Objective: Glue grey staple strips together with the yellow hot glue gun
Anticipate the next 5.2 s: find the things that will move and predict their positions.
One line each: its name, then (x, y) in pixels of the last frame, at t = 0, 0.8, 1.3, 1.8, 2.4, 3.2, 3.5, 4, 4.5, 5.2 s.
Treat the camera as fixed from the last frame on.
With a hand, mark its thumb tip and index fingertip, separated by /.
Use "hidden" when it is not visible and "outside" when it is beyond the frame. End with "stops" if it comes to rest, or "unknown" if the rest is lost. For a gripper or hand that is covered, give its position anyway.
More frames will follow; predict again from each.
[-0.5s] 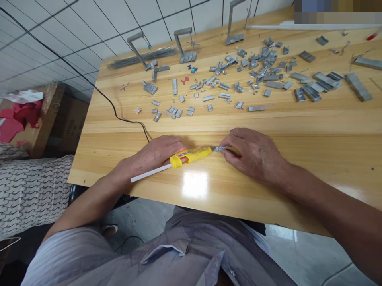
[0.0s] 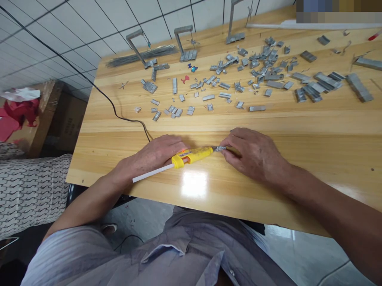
yellow hot glue gun: (192, 156) (192, 156) (191, 155) (191, 150) stops
left hand: (185, 154)/(184, 156) (185, 154)/(184, 156) (185, 159)/(184, 159) (185, 156)/(182, 156) (185, 155)/(180, 156) (186, 154)/(176, 155) (186, 154)/(177, 155) (185, 154)/(178, 154) stops

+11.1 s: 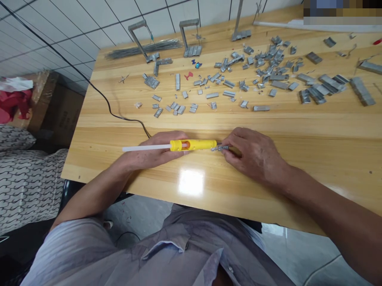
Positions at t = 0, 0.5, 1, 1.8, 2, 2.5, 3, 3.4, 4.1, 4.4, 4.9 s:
yellow hot glue gun: (192, 145) (169, 129) (168, 134) stops
short grey staple strip: (214, 149) (214, 149) (214, 149) (215, 156) stops
left hand: (189, 151)/(181, 152) (160, 137)/(168, 125) (195, 144)/(194, 136) (212, 160)/(211, 156) (212, 157)/(213, 155) stops
right hand: (227, 147)/(224, 148) (228, 147)/(225, 148) (233, 148)/(228, 150) (232, 154)/(228, 151) (232, 153)/(227, 154) stops

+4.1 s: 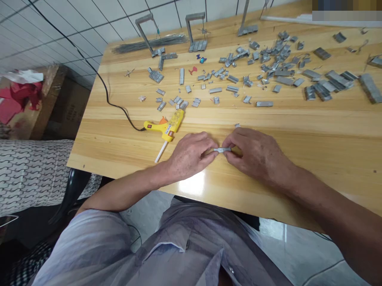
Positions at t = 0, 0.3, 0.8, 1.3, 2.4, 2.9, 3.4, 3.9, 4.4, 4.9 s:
yellow hot glue gun: (170, 127) (170, 127) (170, 127) (170, 127) (170, 127) (170, 127) (170, 127) (176, 130) (159, 128) (131, 92)
left hand: (215, 150)/(215, 150) (215, 150)/(215, 150) (214, 150)/(214, 150) (216, 151)/(214, 151) (216, 153)/(216, 148) (215, 150)/(214, 150) (199, 148)/(198, 135) (155, 132)/(168, 122) (137, 128)/(151, 118) (119, 100)/(123, 88)
right hand: (231, 147)/(227, 150) (230, 148)/(227, 150) (231, 148)/(227, 150) (231, 147)/(226, 150) (232, 148)/(226, 149) (231, 147)/(228, 150) (231, 149)/(229, 148) (229, 146)/(230, 145) (230, 145)/(231, 142) (233, 145)/(234, 141)

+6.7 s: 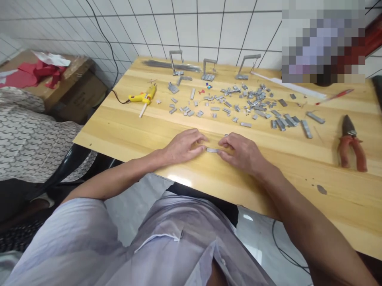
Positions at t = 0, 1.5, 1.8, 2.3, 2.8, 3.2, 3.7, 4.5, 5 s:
grey staple strip: (215, 151) (225, 118) (224, 121) (229, 121) (228, 122) stops
short grey staple strip: (209, 149) (218, 116) (219, 119) (221, 119) (220, 119) (221, 120) stops
left hand: (203, 145)/(205, 143) (221, 124)/(230, 108) (222, 124)/(228, 117) (224, 126)/(231, 112) (223, 123)/(223, 121) (224, 123)/(222, 120) (224, 114)/(220, 122) (222, 130)/(226, 121) (221, 129)/(226, 123)
right hand: (221, 150)/(220, 146) (229, 121)/(229, 117) (228, 124)/(229, 120) (230, 125)/(231, 119) (229, 125)/(230, 120) (228, 126)/(229, 122) stops

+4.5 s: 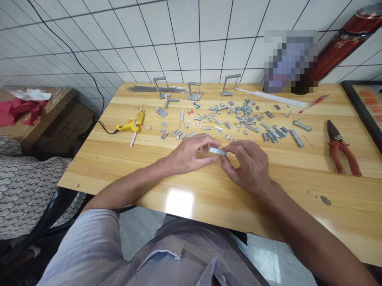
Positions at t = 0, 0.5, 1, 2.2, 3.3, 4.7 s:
grey staple strip: (221, 153) (221, 153) (221, 152) (214, 165) stops
short grey staple strip: (213, 150) (213, 151) (213, 151) (210, 165) stops
left hand: (218, 158)/(220, 149) (216, 159)/(221, 153) (216, 158)/(221, 153) (209, 166)/(208, 166) (213, 167)/(212, 165) (213, 168)/(212, 165)
right hand: (224, 154)/(222, 150) (224, 154)/(223, 153) (224, 155)/(222, 153) (218, 166)/(216, 167) stops

